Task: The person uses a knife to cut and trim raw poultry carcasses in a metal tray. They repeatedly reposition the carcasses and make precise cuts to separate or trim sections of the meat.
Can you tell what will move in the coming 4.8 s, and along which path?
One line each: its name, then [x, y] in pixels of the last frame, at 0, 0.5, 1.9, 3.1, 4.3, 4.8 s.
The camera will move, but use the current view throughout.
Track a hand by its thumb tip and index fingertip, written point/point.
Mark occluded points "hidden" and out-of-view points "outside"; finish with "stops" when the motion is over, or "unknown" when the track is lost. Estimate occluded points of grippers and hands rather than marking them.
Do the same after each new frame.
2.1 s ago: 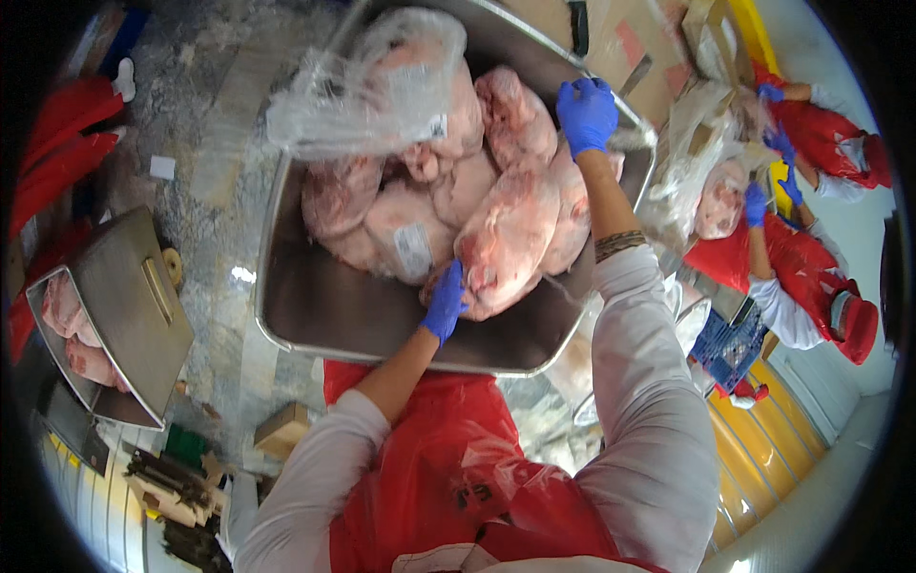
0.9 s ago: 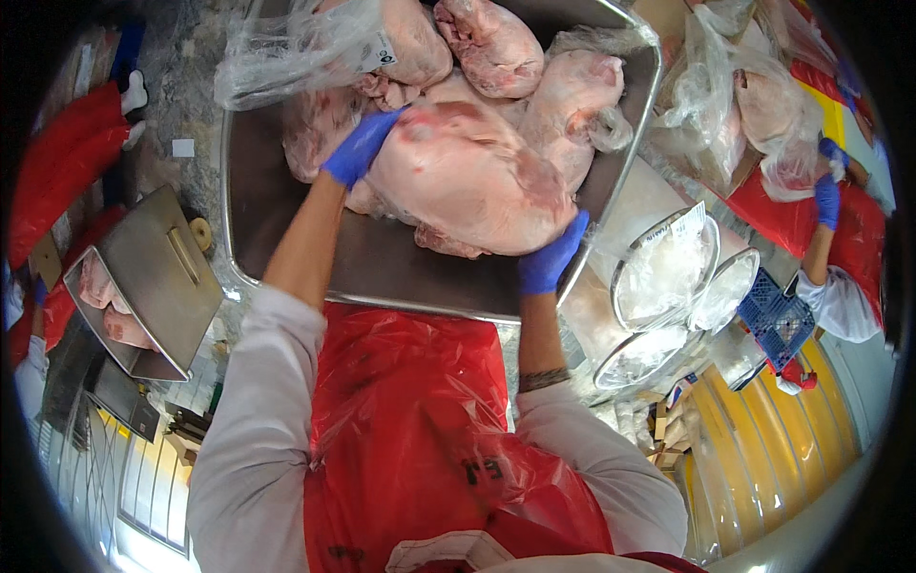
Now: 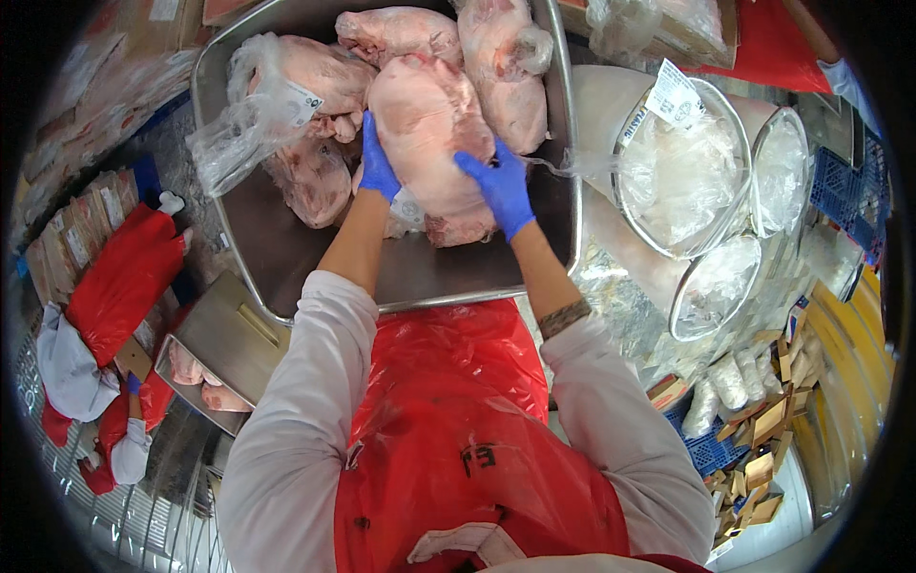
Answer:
large raw pink meat piece: [429, 132] [440, 145] [435, 141] [443, 145] stops
black-handled knife: outside outside outside outside [460, 280] [458, 267]
left hand: [367, 117]/[401, 105] [395, 103]/[412, 99] [409, 65]/[379, 53] outside [346, 306]/[345, 278] [322, 279]/[319, 255]
right hand: [458, 159]/[470, 139] [447, 210]/[464, 197] [495, 186]/[494, 184] [507, 232]/[508, 220] [458, 300]/[470, 283] [456, 279]/[461, 274]

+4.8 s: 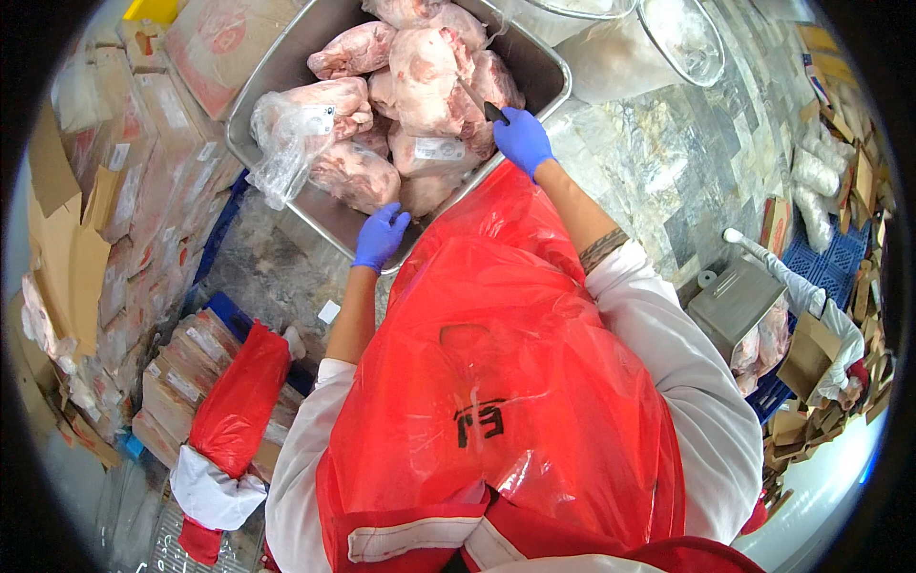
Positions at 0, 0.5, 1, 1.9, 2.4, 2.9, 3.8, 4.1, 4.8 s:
black-handled knife: [487, 109] [481, 105] [482, 91] [471, 98] [466, 113] [479, 82] [469, 107] [464, 115] [465, 125]
left hand: [406, 216]/[396, 207] [410, 138]/[393, 126] [421, 85]/[387, 103] [424, 71]/[387, 62] [427, 72]/[386, 67] [431, 70]/[390, 67] [415, 69]/[380, 71] [414, 71]/[380, 70] [425, 72]/[388, 67]
right hand: [494, 121]/[498, 124] [481, 130]/[489, 129] [474, 123]/[480, 123] [461, 128]/[465, 136] [458, 141]/[459, 154] [489, 96]/[493, 120] [444, 153]/[450, 152] [437, 156]/[444, 158] [445, 164]/[449, 166]

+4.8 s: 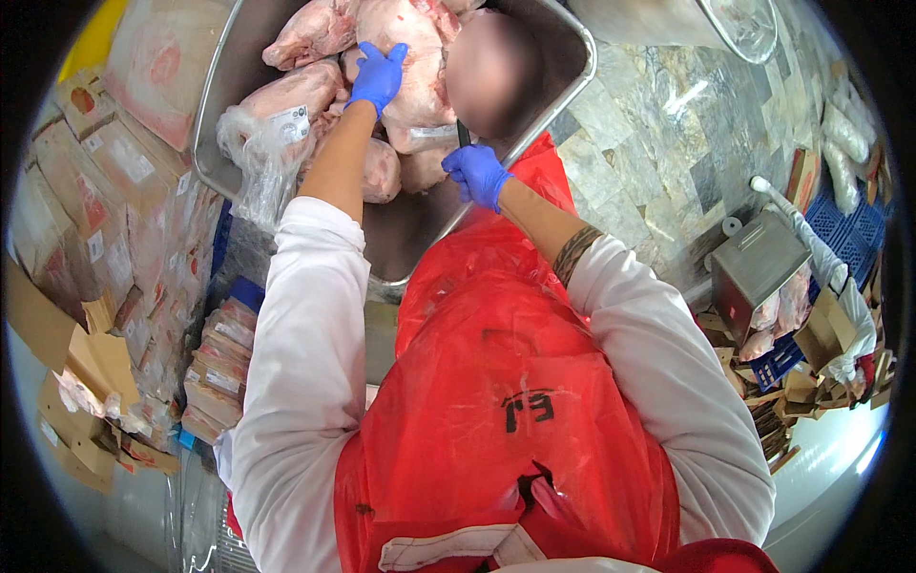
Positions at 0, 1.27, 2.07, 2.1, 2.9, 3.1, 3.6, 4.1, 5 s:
black-handled knife: [462, 129] [472, 113] [473, 117] [477, 127] [486, 77] [485, 72] [476, 91] [451, 83] [455, 75]
left hand: [405, 46]/[358, 43] [416, 36]/[376, 14] [396, 36]/[391, 19] [397, 36]/[387, 18] [392, 37]/[395, 21] [394, 37]/[397, 21] [401, 32]/[379, 18] [390, 26]/[355, 23] unknown
right hand: [444, 163]/[450, 165] [476, 113]/[479, 149] [478, 126]/[477, 160] [482, 129]/[481, 160] [486, 94]/[489, 116] [487, 87]/[490, 109] [476, 105]/[476, 128] [446, 91]/[455, 111] [443, 104]/[445, 112]

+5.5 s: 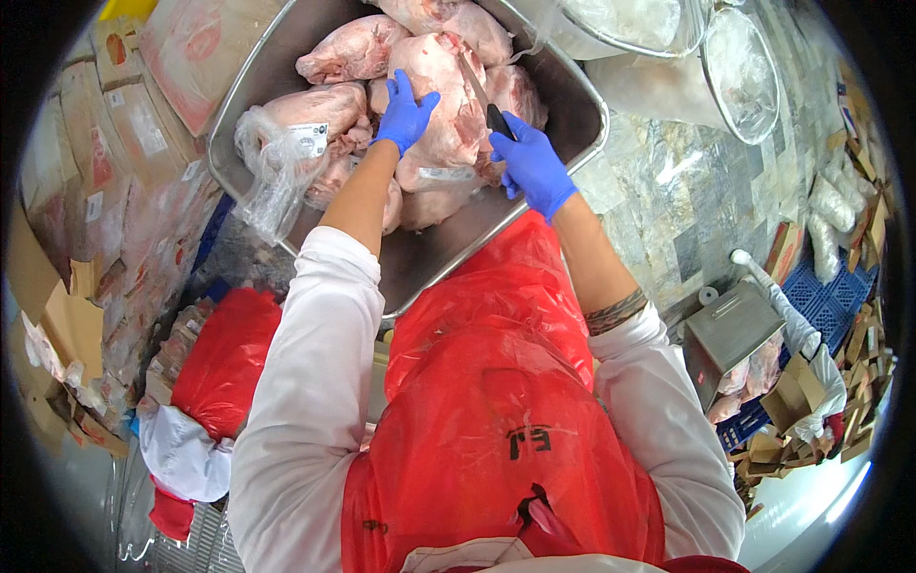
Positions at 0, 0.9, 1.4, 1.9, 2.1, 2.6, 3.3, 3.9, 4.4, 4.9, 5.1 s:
black-handled knife: [491, 109] [535, 79] [513, 99] [487, 109] [517, 93] [513, 113] [568, 130] [528, 129] [489, 108] [409, 95] [405, 75]
left hand: [437, 96]/[394, 72] [439, 98]/[397, 77] [427, 106]/[388, 81] [432, 101]/[391, 76] [431, 100]/[391, 74] [428, 97]/[393, 69] [453, 65]/[452, 64] [441, 126]/[397, 83] [462, 139]/[400, 89] [465, 138]/[412, 101] [463, 132]/[410, 96]
right hand: [494, 139]/[491, 136] [557, 102]/[549, 72] [532, 122]/[529, 105] [495, 144]/[498, 106] [533, 120]/[524, 86] [526, 142]/[528, 113] [580, 157]/[582, 135] [543, 151]/[541, 135] [492, 126]/[492, 117] [364, 102]/[363, 100] [352, 74]/[357, 77]

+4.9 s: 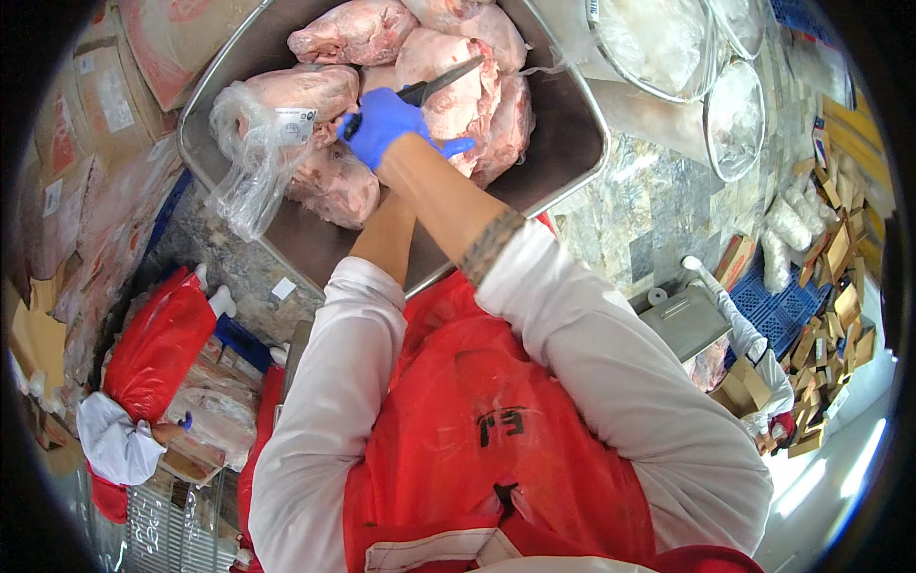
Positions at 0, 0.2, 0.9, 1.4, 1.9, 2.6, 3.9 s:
large raw pink meat piece: [447, 97] [457, 93] [448, 99] [444, 99] [447, 99] [445, 92] [429, 93]
black-handled knife: [421, 92] [412, 66] [513, 162] [529, 142] [531, 137] [465, 106] [603, 159]
left hand: [465, 142]/[415, 95] [464, 136]/[415, 90] [470, 138]/[401, 88] [467, 138]/[399, 86] [469, 137]/[401, 87] [440, 170]/[402, 122] [490, 60]/[477, 56]
right hand: [372, 92]/[370, 89] [356, 56]/[359, 59] [526, 177]/[505, 189] [543, 150]/[525, 170] [546, 144]/[524, 163] [453, 111]/[444, 132] [603, 178]/[607, 191]

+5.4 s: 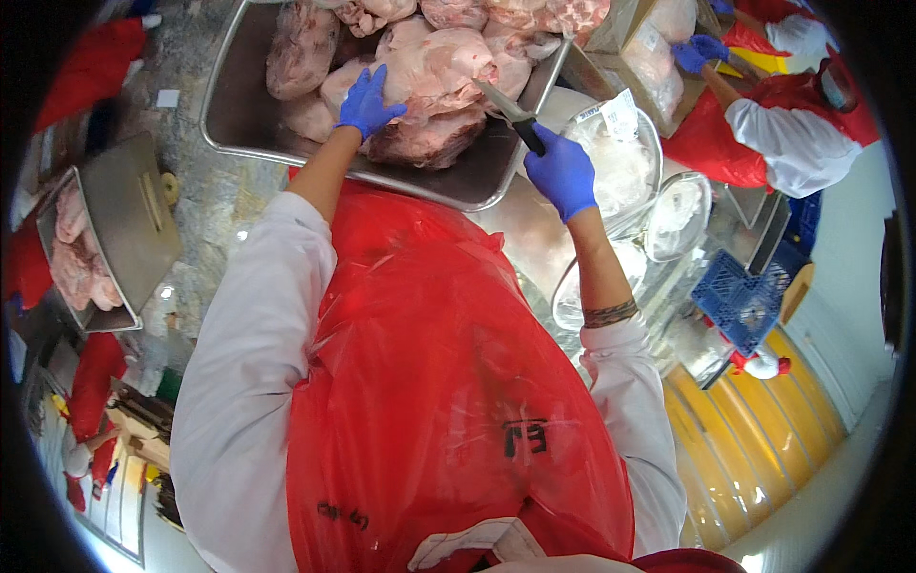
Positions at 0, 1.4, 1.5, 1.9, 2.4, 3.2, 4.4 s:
black-handled knife: [521, 122] [502, 67] [503, 68] [521, 123] [516, 119] [490, 69] [506, 92]
left hand: [403, 107]/[380, 65] [442, 95]/[434, 40] [441, 95]/[432, 40] [440, 97]/[429, 43] [436, 93]/[426, 41] [445, 93]/[432, 44] [438, 88]/[421, 39]
right hand: [535, 151]/[537, 127] [503, 63]/[514, 55] [507, 63]/[518, 57] [531, 147]/[530, 126] [530, 151]/[524, 122] [494, 64]/[505, 56] [535, 105]/[527, 98]

